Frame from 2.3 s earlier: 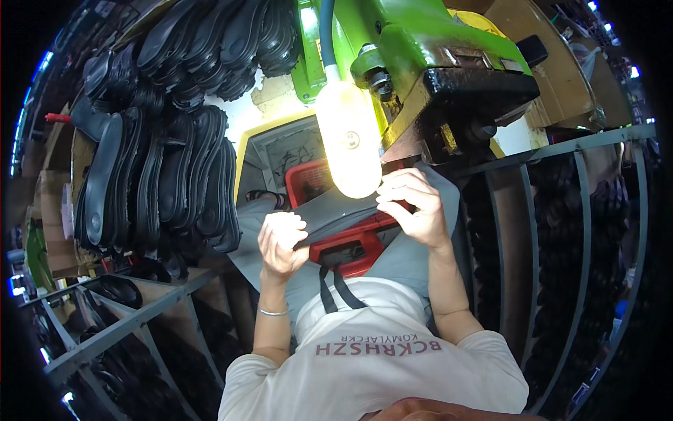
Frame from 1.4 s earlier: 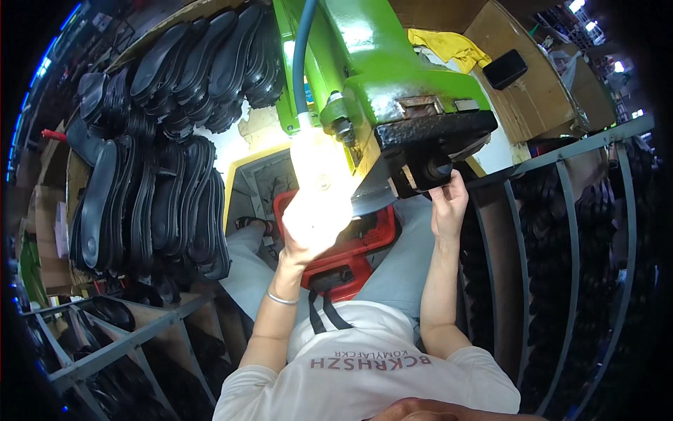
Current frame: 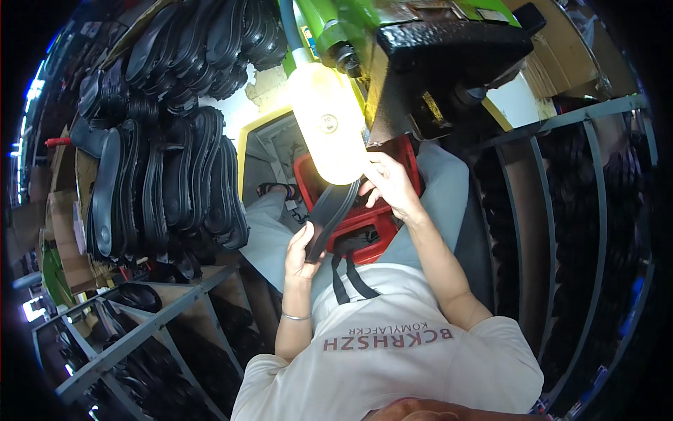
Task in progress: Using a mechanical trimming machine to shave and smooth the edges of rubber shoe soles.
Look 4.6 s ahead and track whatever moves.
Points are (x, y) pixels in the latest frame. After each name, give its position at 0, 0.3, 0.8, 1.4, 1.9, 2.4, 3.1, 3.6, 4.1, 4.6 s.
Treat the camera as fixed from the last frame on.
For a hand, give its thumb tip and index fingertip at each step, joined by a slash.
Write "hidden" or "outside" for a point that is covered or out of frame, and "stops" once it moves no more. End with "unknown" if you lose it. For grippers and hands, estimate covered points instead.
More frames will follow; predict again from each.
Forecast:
black rubber shoe sole: (331, 210) (363, 184) (437, 16) hidden hidden hidden hidden hidden hidden hidden
black rubber shoe sole: (105, 192) (105, 192) (105, 192) (97, 188) (181, 204) (404, 213) (428, 187) (386, 174) (370, 210) (423, 188)
left hand: (307, 222)/(316, 227) (331, 203)/(336, 201) (372, 171)/(371, 169) (120, 167)/(89, 178) (206, 260)/(168, 230) (390, 194)/(365, 163) (381, 173)/(372, 179) (322, 187)/(314, 170) (372, 207)/(369, 190) (379, 181)/(366, 165)
right hand: (365, 165)/(360, 160) (387, 168)/(382, 161) (424, 26)/(433, 24) (461, 80)/(444, 70) (385, 193)/(360, 176) (428, 244)/(430, 224) (476, 199)/(480, 177) (440, 149)/(444, 116) (389, 163)/(397, 133) (470, 209)/(471, 197)

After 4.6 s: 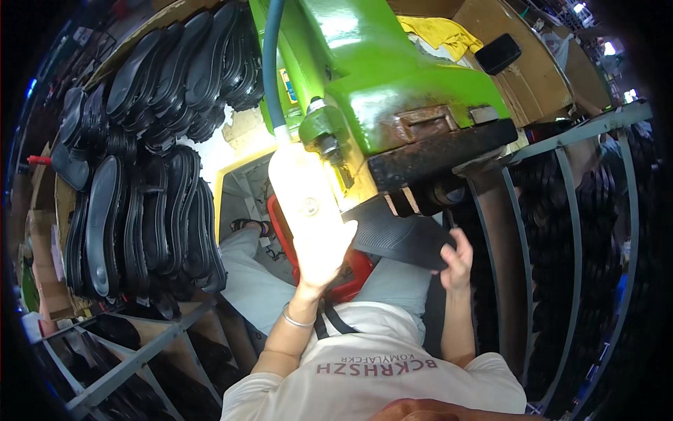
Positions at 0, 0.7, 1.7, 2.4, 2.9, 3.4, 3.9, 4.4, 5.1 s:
black rubber shoe sole: (397, 237) (330, 261) (395, 235) (344, 236) (441, 211) (397, 57) (382, 43) hidden hidden
black rubber shoe sole: (104, 223) (104, 223) (104, 223) (104, 223) (104, 223) (105, 213) (274, 285) (377, 250) (372, 226)
left hand: (354, 230)/(342, 216) (300, 279)/(285, 277) (370, 206)/(362, 203) (288, 258)/(277, 249) (217, 269)/(208, 258) (105, 258)/(92, 262) (265, 323)/(190, 276) (370, 219)/(363, 229) (319, 236)/(309, 216)
right hand: (443, 248)/(444, 237) (358, 220)/(365, 179) (408, 271)/(393, 269) (373, 218)/(376, 202) (465, 180)/(467, 182) (388, 76)/(405, 73) (385, 222)/(360, 193) (369, 295)/(365, 275) (428, 203)/(433, 185)

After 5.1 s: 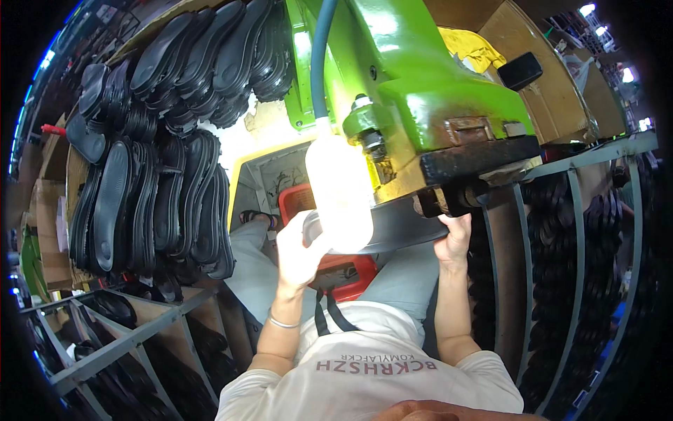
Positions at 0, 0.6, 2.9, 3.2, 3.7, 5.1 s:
black rubber shoe sole: (386, 226) (363, 252) (365, 248) (377, 236) (375, 254) (425, 75)
left hand: (333, 232)/(325, 211) (367, 224)/(363, 210) (330, 278)/(312, 273) (374, 250)/(368, 233) (357, 239)/(346, 230) (133, 251)/(121, 247)
right hand: (441, 209)/(447, 191) (378, 217)/(387, 196) (381, 214)/(392, 178) (383, 215)/(401, 205) (363, 220)/(374, 196) (437, 100)/(445, 107)

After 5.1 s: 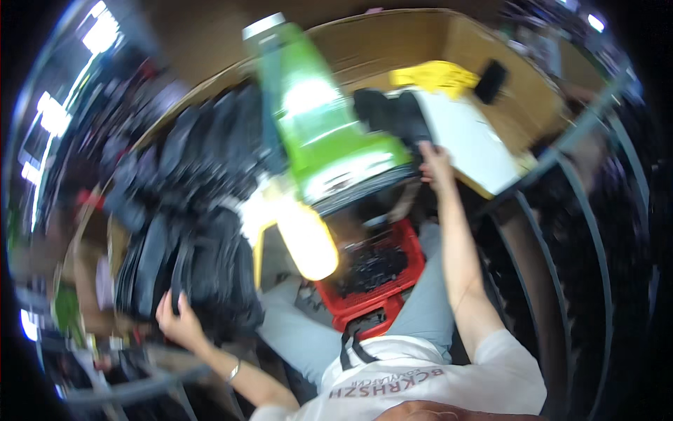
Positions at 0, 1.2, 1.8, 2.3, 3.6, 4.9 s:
black rubber shoe sole: (153, 263) (358, 290) (404, 285) (387, 259) (382, 263) (412, 262)
left hand: (179, 297)/(168, 293) (325, 285)/(318, 264) (384, 263)/(379, 260) (347, 267)/(343, 256) (324, 271)/(320, 258) (378, 270)/(367, 256)
right hand: (425, 142)/(437, 146) (399, 307)/(395, 289) (431, 317)/(430, 293) (442, 221)/(446, 196) (423, 230)/(432, 214) (463, 255)/(463, 242)

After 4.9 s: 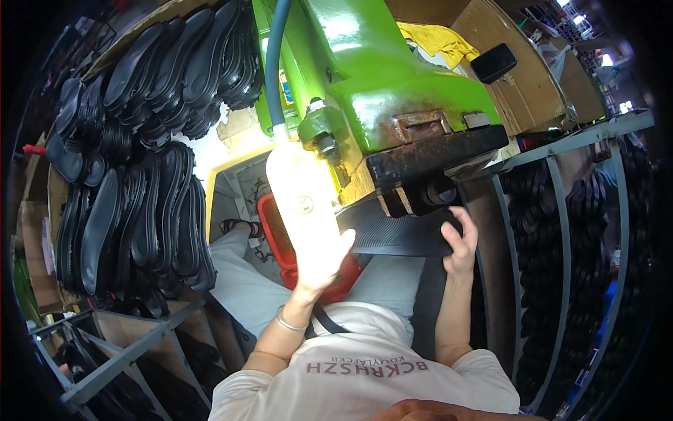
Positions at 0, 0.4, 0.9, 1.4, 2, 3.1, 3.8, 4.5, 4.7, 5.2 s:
black rubber shoe sole: (394, 232) (331, 241) (382, 222) (346, 233) (351, 252) (311, 251) (303, 249) (323, 250) (325, 253) (326, 254)
left hand: (347, 234)/(335, 216) (283, 249)/(275, 231) (333, 236)/(322, 227) (289, 241)/(279, 224) (349, 242)/(342, 227) (268, 273)/(256, 259) (267, 238)/(247, 212) (294, 246)/(281, 239) (295, 244)/(283, 239) (292, 237)/(287, 232)
right hand: (442, 227)/(442, 213) (377, 208)/(383, 180) (429, 199)/(429, 187) (395, 194)/(395, 182) (355, 218)/(360, 206) (351, 209)/(355, 197) (339, 273)/(335, 253) (363, 263)/(353, 245) (359, 265)/(352, 246) (356, 267)/(353, 247)

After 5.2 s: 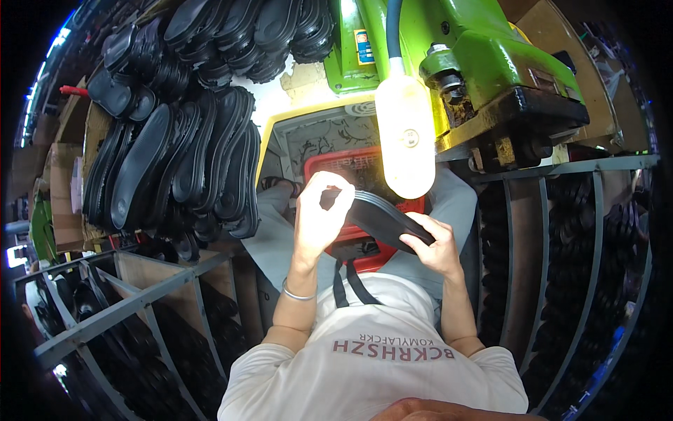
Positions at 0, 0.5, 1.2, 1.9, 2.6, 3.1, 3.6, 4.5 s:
black rubber shoe sole: (376, 219) (378, 223) (380, 224) (384, 224) (383, 232) (361, 214) (361, 214) hidden
black rubber shoe sole: (141, 164) (141, 164) (141, 164) (141, 164) (141, 164) (141, 164) (139, 156) (379, 230)
left hand: (349, 193)/(345, 188) (352, 192)/(347, 188) (347, 193)/(345, 188) (358, 214)/(360, 208) (352, 207)/(358, 204) (279, 189)/(268, 180) (138, 193)/(111, 191) (334, 234)/(346, 205)
right hand: (405, 236)/(407, 215) (405, 240)/(407, 218) (404, 241)/(406, 218) (414, 234)/(416, 216) (413, 240)/(415, 222) (408, 235)/(420, 188) outside (420, 241)/(417, 213)

